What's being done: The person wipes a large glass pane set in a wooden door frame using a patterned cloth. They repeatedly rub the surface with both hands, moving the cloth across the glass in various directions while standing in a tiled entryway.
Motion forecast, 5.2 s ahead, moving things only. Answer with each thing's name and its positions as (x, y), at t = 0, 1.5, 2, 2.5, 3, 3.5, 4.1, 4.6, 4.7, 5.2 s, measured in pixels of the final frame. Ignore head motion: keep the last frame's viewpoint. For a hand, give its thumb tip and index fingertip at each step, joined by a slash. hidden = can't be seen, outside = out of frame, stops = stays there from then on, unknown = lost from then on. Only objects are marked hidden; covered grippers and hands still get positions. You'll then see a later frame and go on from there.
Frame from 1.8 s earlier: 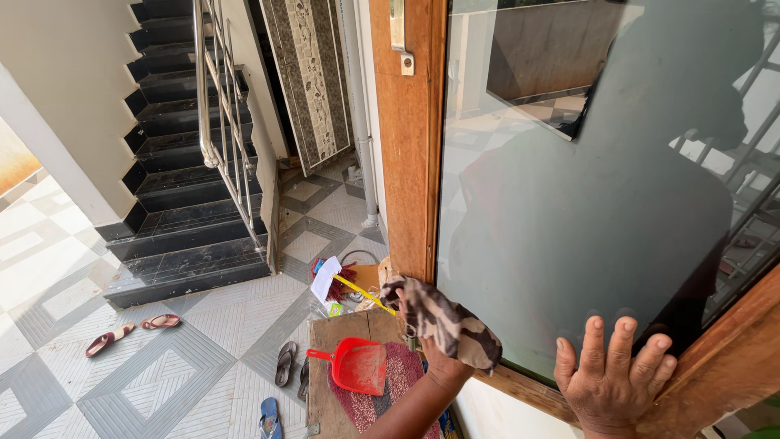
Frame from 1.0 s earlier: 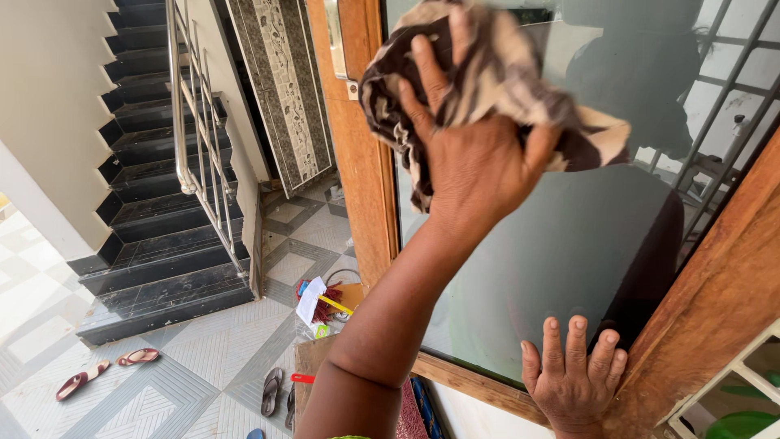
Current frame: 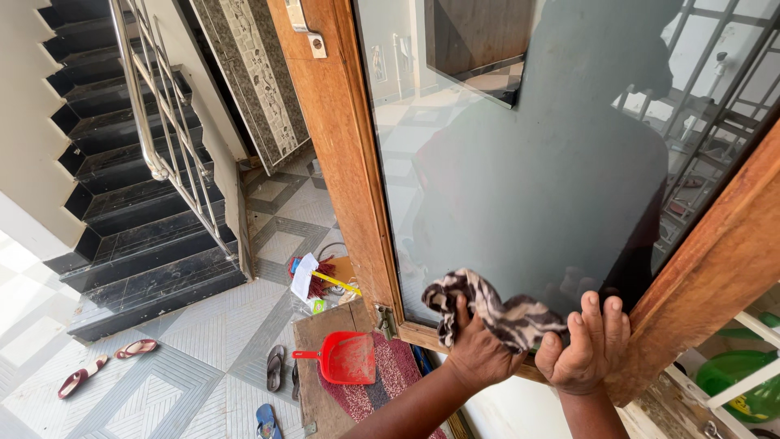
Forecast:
brown and cream patterned cloth: (494, 311) (614, 206) (552, 311) (518, 356) (594, 251) (600, 176) (600, 298) (572, 347) (559, 354) (599, 312)
wood-framed glass shutter: (536, 134) (522, 140) (523, 133) (524, 143) (516, 148) (506, 145) (515, 140) stops
left hand: (531, 348)/(539, 309) (670, 255)/(670, 207) (593, 349)/(601, 320) (543, 424)/(550, 381) (518, 377)/(530, 359) (549, 296)/(545, 254) (537, 356)/(537, 332) (520, 402)/(520, 365) (516, 404)/(517, 368) (566, 366)/(557, 312)
right hand: (553, 332)/(575, 310) (536, 338)/(558, 314) (552, 383)/(554, 375) (494, 368)/(541, 341) (507, 239)/(600, 177) (625, 78)/outside (548, 286)/(619, 264) (529, 339)/(580, 332) (530, 347)/(574, 342) (585, 315)/(645, 294)

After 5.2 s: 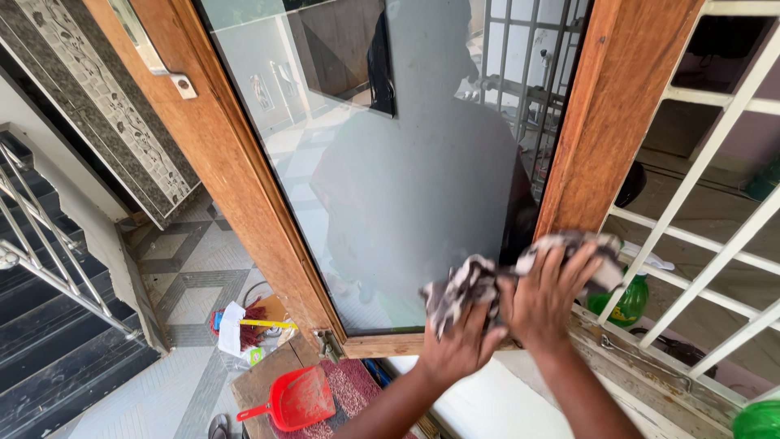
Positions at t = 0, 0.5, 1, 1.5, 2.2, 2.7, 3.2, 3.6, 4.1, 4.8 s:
brown and cream patterned cloth: (518, 274) (555, 52) (556, 194) (530, 279) (518, 332) (485, 191) (438, 162) (463, 262) (452, 327) (397, 228)
wood-framed glass shutter: (414, 146) (421, 139) (419, 136) (413, 146) (419, 155) (420, 161) (409, 171) (418, 190) (428, 187) (393, 186)
left hand: (506, 330)/(486, 285) (595, 80)/(570, 16) (550, 244)/(544, 196) (527, 310)/(525, 273) (496, 367)/(494, 341) (442, 225)/(453, 187) (423, 160)/(412, 132) (437, 286)/(441, 259) (425, 343)/(426, 322) (359, 248)/(355, 212)
right hand: (508, 281)/(547, 249) (589, 40)/(611, 29) (538, 242)/(590, 169) (519, 313)/(545, 271) (507, 343)/(529, 321) (471, 208)/(490, 174) (469, 174)/(480, 138) (463, 284)/(462, 253) (445, 340)/(436, 315) (391, 254)/(399, 205)

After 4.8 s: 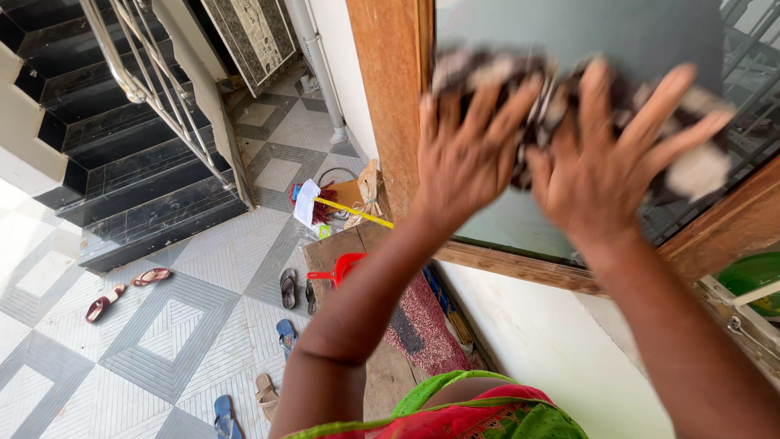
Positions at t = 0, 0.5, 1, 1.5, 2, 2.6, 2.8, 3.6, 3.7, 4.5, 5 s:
brown and cream patterned cloth: (567, 116) (534, 73) (520, 195) (490, 261) (559, 285) (550, 284) (495, 270) (547, 287) (552, 286) (663, 214) outside
wood-framed glass shutter: (585, 55) (537, 83) (551, 110) (567, 111) (587, 94) (572, 85) (572, 84) (586, 80) (584, 76) (607, 59) (632, 41)
left hand: (515, 130)/(529, 81) (509, 49)/(499, 34) (479, 220)/(471, 186) (480, 288)/(468, 254) (540, 320)/(542, 286) (515, 304)/(522, 284) (465, 286)/(459, 273) (522, 303)/(522, 292) (525, 301)/(532, 285) unknown
right hand: (539, 149)/(568, 89) (584, 51)/(584, 43) (505, 205)/(497, 167) (482, 275)/(478, 249) (545, 312)/(558, 297) (520, 307)/(537, 278) (478, 288)/(471, 269) (537, 300)/(534, 284) (540, 302)/(538, 285) unknown

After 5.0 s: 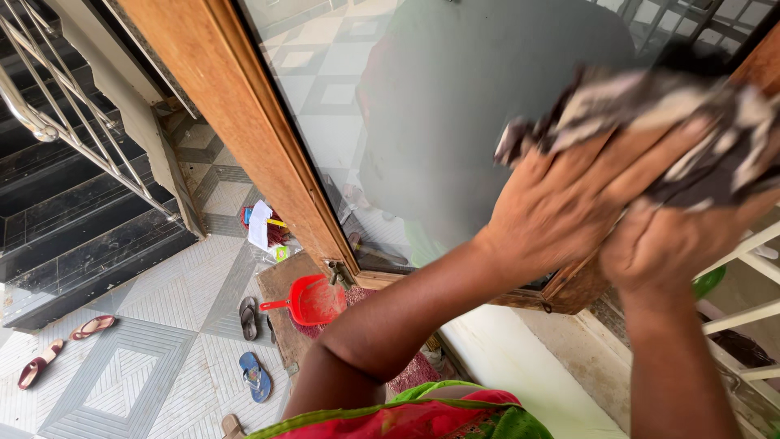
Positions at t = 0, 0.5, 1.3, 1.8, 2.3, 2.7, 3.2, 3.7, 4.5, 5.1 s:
brown and cream patterned cloth: (646, 122) (555, 261) (650, 51) (546, 85) (529, 247) (497, 281) (442, 141) (327, 58) (410, 256) (401, 256)
wood-framed glass shutter: (475, 61) (476, 57) (478, 65) (451, 71) (464, 56) (476, 53) (415, 76) (357, 96) (438, 100) (455, 109)
left hand: (618, 182)/(684, 132) (534, 284)/(559, 257) (606, 49)/outside (535, 140)/(570, 85) (492, 264)/(509, 237) (460, 297)/(475, 274) (417, 176)/(422, 127) (278, 49)/outside (381, 284)/(368, 249) (395, 246)/(362, 221)
right hand: (644, 193)/(689, 127) (548, 282)/(560, 259) (713, 51)/(733, 15) (566, 165)/(636, 91) (503, 267)/(537, 221) (473, 291)/(495, 272) (411, 197)/(443, 119) (371, 43)/(381, 23) (405, 276)/(411, 251) (430, 314)/(441, 276)

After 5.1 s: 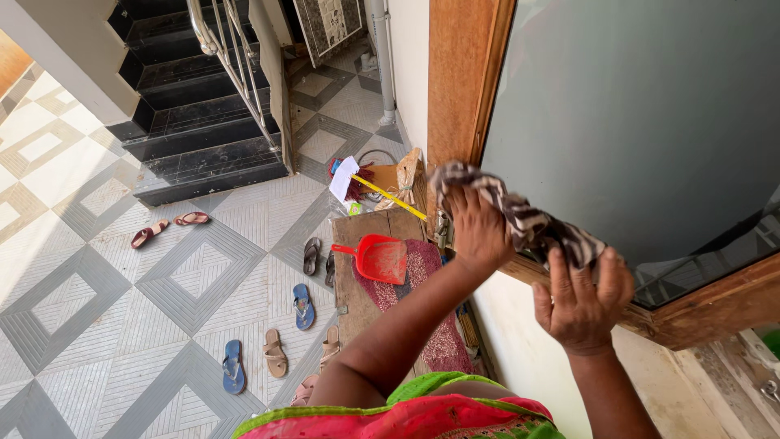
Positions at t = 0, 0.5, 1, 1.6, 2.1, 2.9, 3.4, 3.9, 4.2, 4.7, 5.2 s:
brown and cream patterned cloth: (524, 219) (493, 205) (458, 189) (464, 238) (455, 240) (489, 44) (484, 108) (506, 204) (513, 230) (496, 178) (499, 76)
wood-framed glass shutter: (646, 85) (628, 66) (634, 59) (621, 74) (640, 73) (676, 47) (656, 30) (667, 41) (671, 51) (658, 40) (649, 26)
right hand: (535, 282)/(559, 250) (608, 233)/(656, 198) (595, 242)/(641, 211) (607, 236)/(651, 202) (602, 238)/(649, 207) (587, 236)/(635, 206) (581, 242)/(628, 209) (594, 237)/(645, 204) (491, 315)/(507, 287) (518, 131)/(537, 92) outside

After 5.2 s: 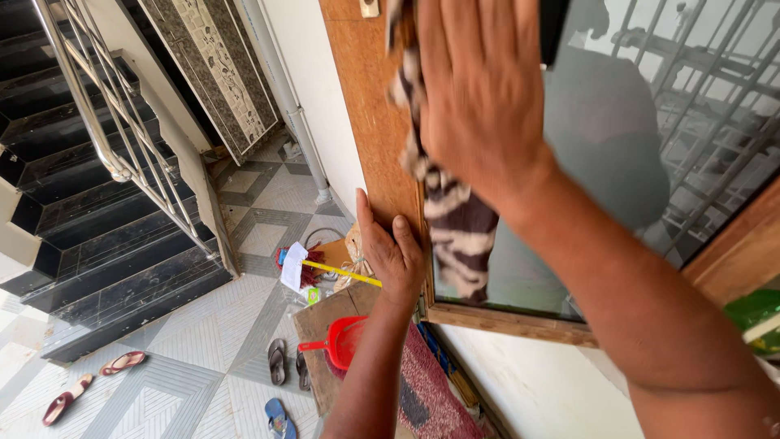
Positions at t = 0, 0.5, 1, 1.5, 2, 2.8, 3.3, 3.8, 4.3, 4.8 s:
brown and cream patterned cloth: (445, 183) (440, 311) (492, 248) (612, 172) (531, 316) (779, 148) (739, 128) (587, 300) (603, 330) (773, 107)
wood-framed glass shutter: (555, 122) (558, 113) (571, 119) (586, 104) (570, 115) (601, 104) (593, 95) (553, 112) (546, 110) (563, 104)
left hand: (397, 216)/(359, 192) (394, 214)/(362, 191) (395, 221)/(361, 198) (476, 252)/(456, 219) (488, 255)/(467, 221) (532, 276)/(509, 248) (533, 287)/(516, 259) (532, 287)/(516, 259) (527, 287)/(512, 261) (526, 287)/(511, 262)
right hand: (426, 77)/(439, 12) (442, 286)/(434, 254) (484, 210)/(487, 172) (586, 131)/(616, 29) (500, 315)/(495, 278) outside (723, 133)/outside (565, 303)/(604, 273) (589, 335)/(593, 328) outside

